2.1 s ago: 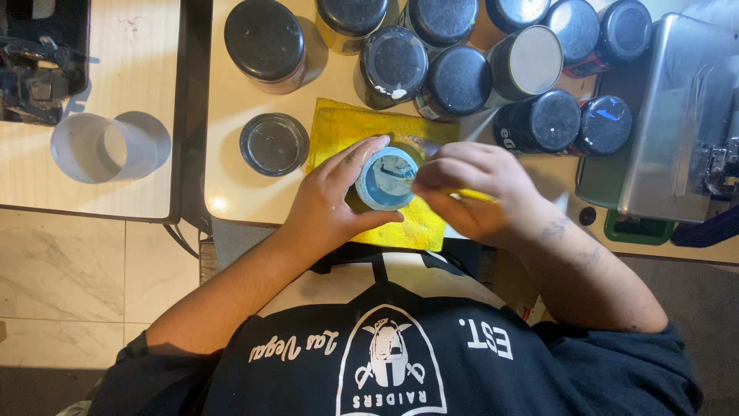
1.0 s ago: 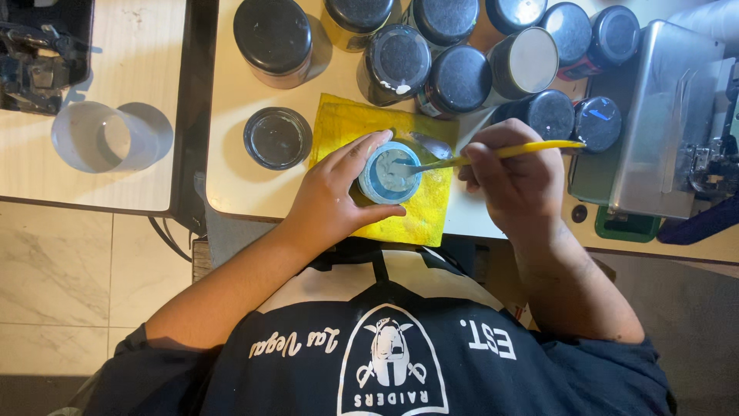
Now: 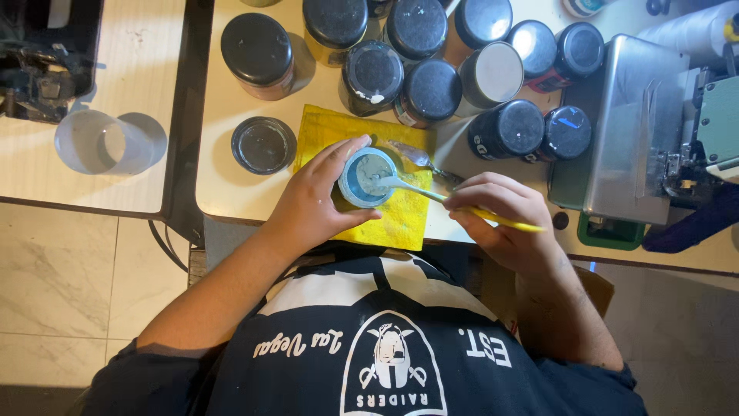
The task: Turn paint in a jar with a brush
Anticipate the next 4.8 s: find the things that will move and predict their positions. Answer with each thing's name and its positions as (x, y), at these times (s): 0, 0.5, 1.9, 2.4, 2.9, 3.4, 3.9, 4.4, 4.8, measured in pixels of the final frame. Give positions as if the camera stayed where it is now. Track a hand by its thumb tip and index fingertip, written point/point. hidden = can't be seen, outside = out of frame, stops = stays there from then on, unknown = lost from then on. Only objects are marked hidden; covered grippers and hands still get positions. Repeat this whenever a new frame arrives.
yellow-handled paintbrush: (462, 207) outside outside stops
jar of gray-blue paint: (368, 179) (356, 163) (360, 161) (360, 161) (357, 166) (345, 167) (347, 171) (343, 162) (342, 164)
black jar lid: (263, 146) (263, 146) (272, 147) (350, 181) (399, 159) (346, 164) (352, 167) (348, 158) (349, 161)
left hand: (381, 216)/(365, 139) (368, 199)/(350, 121) (288, 159)/(274, 107) (375, 230)/(324, 131) (369, 202)/(309, 112) (349, 189)/(300, 100) (350, 191)/(312, 110) (353, 190)/(315, 112) (360, 199)/(319, 119)
right hand: (455, 206)/(448, 209) outside outside (435, 164)/(394, 127) (394, 178)/(385, 122) (341, 190)/(315, 158) (356, 202)/(331, 134) (353, 207)/(329, 142) (331, 211)/(348, 129)

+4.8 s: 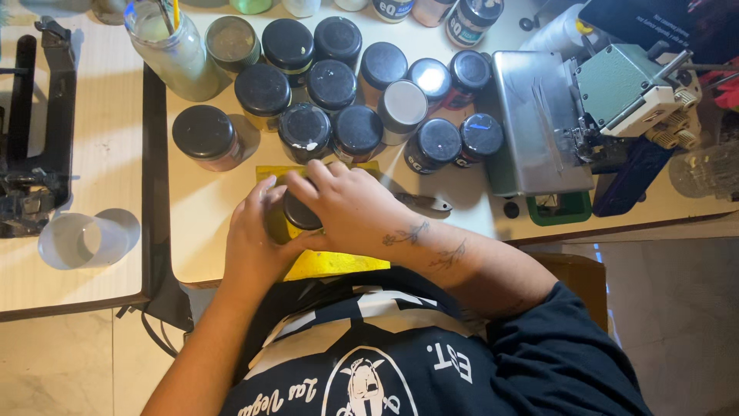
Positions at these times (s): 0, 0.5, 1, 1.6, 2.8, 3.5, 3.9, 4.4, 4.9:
jar of gray-blue paint: (300, 211) (299, 212) (325, 222) (352, 235) (463, 20) (430, 46) (432, 32) stops
black jar lid: (305, 207) (307, 207) (329, 218) (371, 224) (482, 7) (440, 36) (441, 20) stops
left hand: (320, 237)/(267, 177) (311, 234)/(268, 186) (302, 247)/(274, 199) (342, 200)/(359, 205) (360, 174)/(379, 171) (358, 165)/(369, 168) (358, 162)/(367, 159) (375, 182)/(383, 168) (292, 166)/(303, 144)
right hand: (292, 251)/(290, 177) (299, 242)/(295, 165) (333, 252)/(304, 202) (354, 258)/(359, 195) (457, 55)/outside (436, 71)/(424, 17) (439, 43)/(433, 2) (485, 109)/(477, 81) (426, 172)/(430, 133)

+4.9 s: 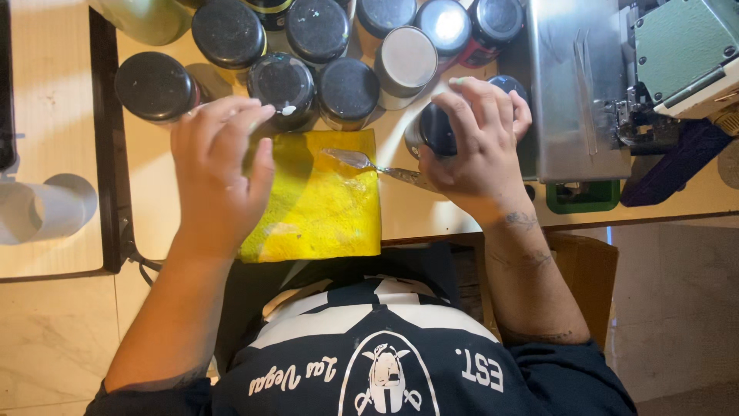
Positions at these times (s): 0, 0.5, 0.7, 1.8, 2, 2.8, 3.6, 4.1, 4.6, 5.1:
jar of turquoise paint: (319, 36) (319, 36) (319, 36) (277, 126) (274, 197) (299, 206) (297, 208) (298, 205) (296, 209) (232, 202)
black lid with paint-crusted inside: (318, 28) (318, 28) (318, 28) (294, 106) (266, 196) (290, 206) (298, 206) (291, 204) (315, 174) (302, 187)
jar with white-stained black lid: (282, 89) (283, 101) (285, 108) (291, 74) stops
left hand: (259, 137)/(271, 110) (265, 163)/(280, 120) (285, 163)/(286, 133) (292, 189)/(240, 123) (300, 209)/(278, 160) (322, 230)/(298, 180) (321, 231)/(283, 151) (321, 239)/(288, 175) (307, 241)/(289, 178) (252, 239)/(222, 164)
right hand: (429, 147)/(436, 99) (338, 143)/(331, 82) (350, 144)/(342, 100) (289, 156)/(251, 54) (240, 229)/(237, 155) (295, 245)/(270, 211) (338, 221)/(281, 230) (308, 276)/(268, 200) (332, 193)/(280, 190) (308, 227)/(292, 162)

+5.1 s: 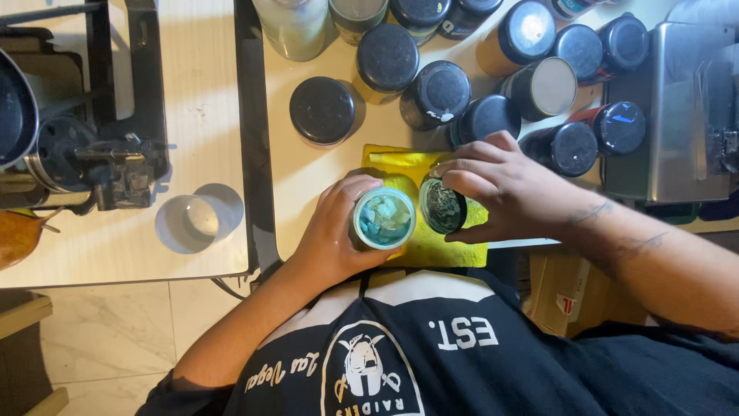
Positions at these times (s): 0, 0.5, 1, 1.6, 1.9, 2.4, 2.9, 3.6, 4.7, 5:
yellow-handled paintbrush: hidden hidden hidden outside outside outside (522, 163) (451, 243) (460, 259) (458, 247)
jar of turquoise paint: (382, 218) (403, 218) (387, 217) (383, 211) (384, 211) (385, 210) (395, 222) (402, 234) (407, 240) (407, 239)
left hand: (399, 253)/(378, 184) (422, 236)/(391, 188) (411, 238)/(374, 190) (401, 239)/(374, 182) (400, 241)/(375, 184) (401, 240)/(374, 182) (412, 253)/(384, 194) (418, 253)/(392, 204) (422, 259)/(392, 210) (421, 259)/(392, 210)
right hand: (448, 242)/(444, 184) (458, 231)/(467, 191) (446, 160)/(471, 171) outside outside outside (616, 129)/(605, 131) (434, 240)/(435, 243) (444, 269)/(437, 258) (453, 252)/(455, 242)

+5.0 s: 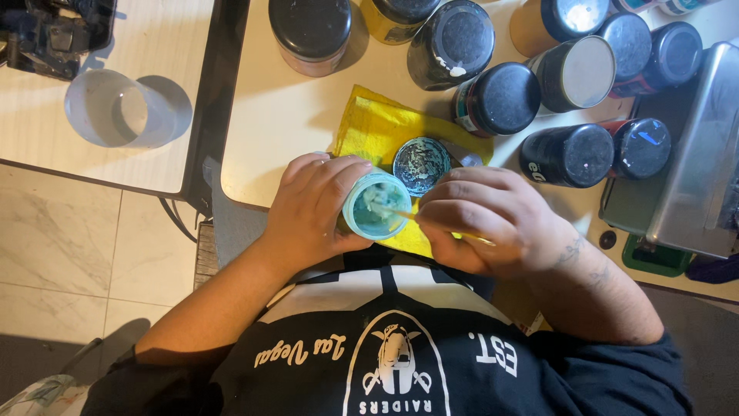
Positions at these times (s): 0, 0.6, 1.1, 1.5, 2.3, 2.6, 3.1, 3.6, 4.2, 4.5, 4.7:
yellow-handled paintbrush: (430, 222) (422, 213) (414, 178) (420, 153) (415, 169) (416, 168) (407, 174) (414, 182) (414, 168) (404, 167) (388, 153)
jar of turquoise paint: (375, 207) (373, 200) (368, 175) stops
left hand: (386, 234)/(367, 168) (383, 230)/(366, 162) (386, 204)/(355, 139) (381, 203)/(355, 137) (381, 202)/(354, 135) (382, 202)/(354, 134) (329, 301)/(341, 243) unknown
right hand: (422, 227)/(427, 215) (409, 216)/(411, 208) (417, 180)/(405, 177) (400, 150)/(398, 153) (396, 168)/(394, 172) (397, 162)/(399, 168) (396, 168)/(401, 174) (412, 176)/(419, 179) (428, 174)/(410, 165) (465, 184)/(442, 199) (387, 148)/(396, 170)

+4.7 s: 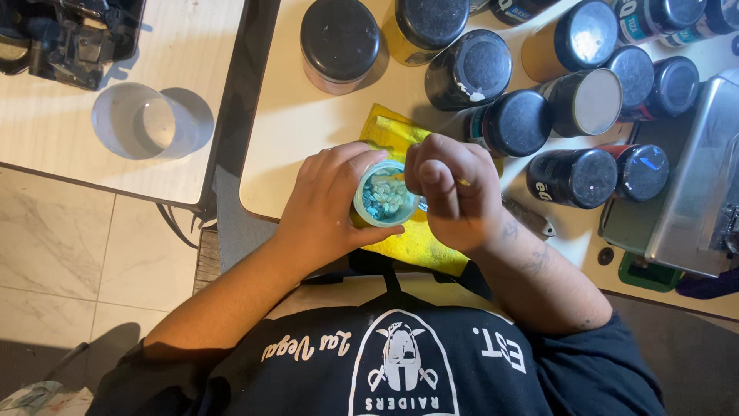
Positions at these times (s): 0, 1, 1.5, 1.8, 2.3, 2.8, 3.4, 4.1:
yellow-handled paintbrush: (425, 179) (443, 209) (434, 199) (444, 205) (422, 199) (442, 188) (442, 171) hidden
right hand: (429, 177)/(428, 194) (455, 212)/(439, 229) (433, 197)/(425, 215) (455, 204)/(441, 227) (404, 177)/(398, 194) (429, 168)/(411, 196) (449, 144)/(428, 184) (493, 210)/(466, 254)

